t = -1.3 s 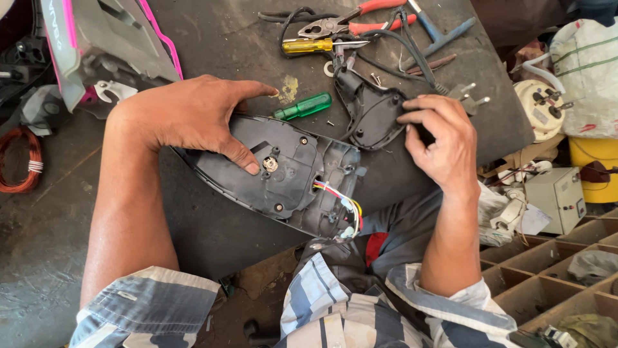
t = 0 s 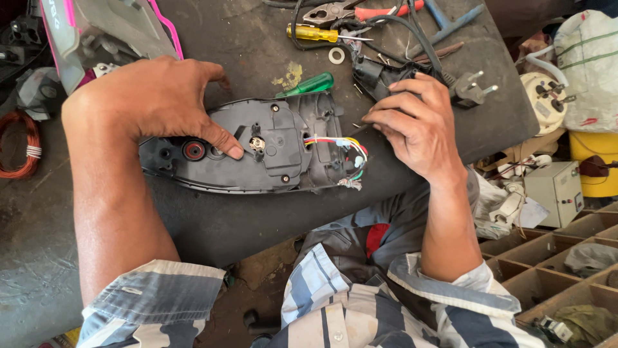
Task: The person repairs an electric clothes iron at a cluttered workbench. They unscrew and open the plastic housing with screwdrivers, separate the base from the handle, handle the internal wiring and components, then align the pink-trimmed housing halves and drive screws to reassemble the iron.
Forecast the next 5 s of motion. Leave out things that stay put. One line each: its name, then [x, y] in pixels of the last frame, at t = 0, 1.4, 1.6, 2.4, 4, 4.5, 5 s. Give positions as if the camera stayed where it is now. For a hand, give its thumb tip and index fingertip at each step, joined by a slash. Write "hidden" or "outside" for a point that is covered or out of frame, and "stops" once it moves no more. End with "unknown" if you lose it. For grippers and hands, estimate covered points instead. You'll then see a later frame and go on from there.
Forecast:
dark grey iron base with wires: [253, 147] [222, 140] [221, 141] [222, 140] [214, 139] stops
black plastic rear cover: [386, 77] [397, 90] [418, 80] stops
grey iron housing with pink trim: [111, 34] [111, 34] [111, 34] [111, 34] [111, 34] [111, 34] [78, 42]
left hand: [229, 158]/[216, 80] [212, 144]/[203, 51] stops
right hand: [374, 125]/[369, 117] [429, 100]/[424, 90] [362, 140]/[365, 120] [347, 87]/[348, 81] [352, 118]/[352, 105] [338, 118]/[344, 102] [331, 121]/[342, 102]

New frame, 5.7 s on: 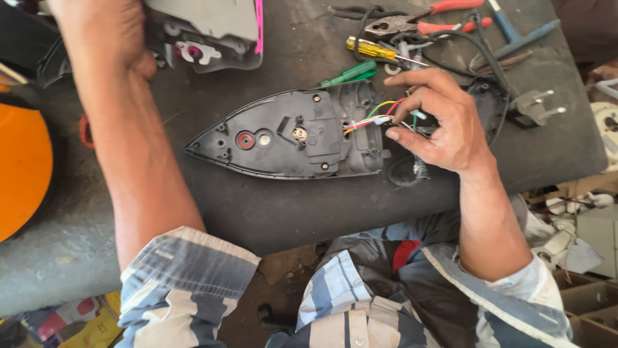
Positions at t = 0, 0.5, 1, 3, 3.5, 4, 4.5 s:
grey iron housing with pink trim: [203, 27] [244, 23] [301, 17] outside outside outside [387, 10]
right hand: [387, 134]/[404, 116] [447, 89]/[441, 63] [405, 53]/outside outside unknown

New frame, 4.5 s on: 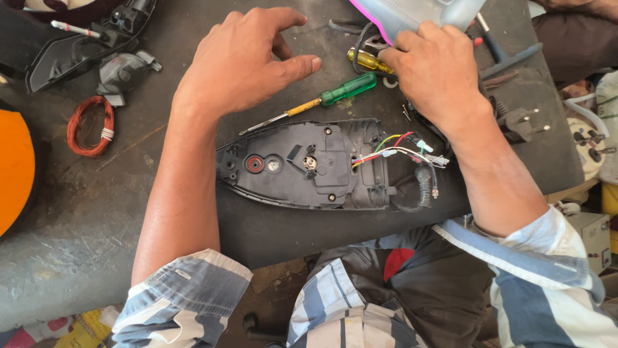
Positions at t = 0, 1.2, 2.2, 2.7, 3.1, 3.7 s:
small grey plastic tube: hidden hidden [356, 122] [357, 134] [360, 121] [365, 112]
left hand: [313, 67]/[296, 25] [311, 74]/[294, 33] [311, 77]/[292, 37] stops
right hand: [402, 62]/[391, 59] [394, 71]/[400, 60] [370, 123]/[364, 102] [372, 136]/[367, 116] [375, 120]/[364, 107] [382, 107]/[368, 98]

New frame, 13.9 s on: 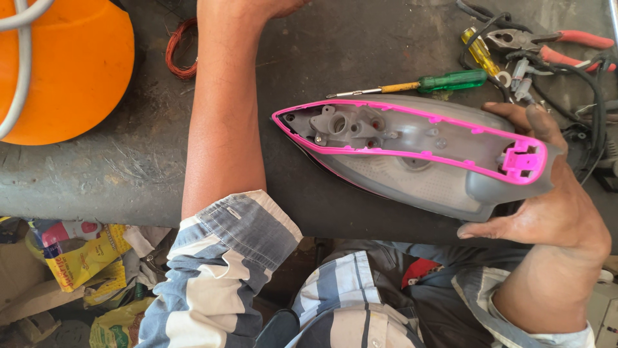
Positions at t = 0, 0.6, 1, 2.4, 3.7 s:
right hand: [461, 235]/[526, 113] [471, 238]/[529, 100] [481, 240]/[530, 102] [464, 229]/[493, 114] [464, 228]/[503, 108]

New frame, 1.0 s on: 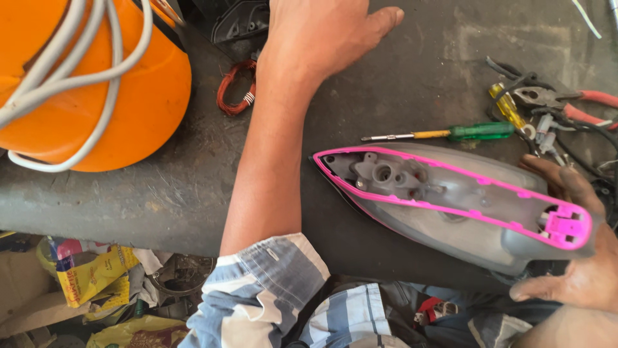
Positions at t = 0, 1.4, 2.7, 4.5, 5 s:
grey iron housing with pink trim: [459, 205] [460, 202] [458, 204] [480, 215] [504, 222]
left hand: [397, 16]/[359, 3] [392, 15]/[356, 7] [393, 22]/[363, 15] [492, 194]/[538, 144] [495, 255]/[580, 204]
right hand: [514, 294]/[568, 167] [495, 280]/[525, 169] [494, 278]/[538, 167] [558, 300]/[611, 277] [517, 290]/[553, 279]

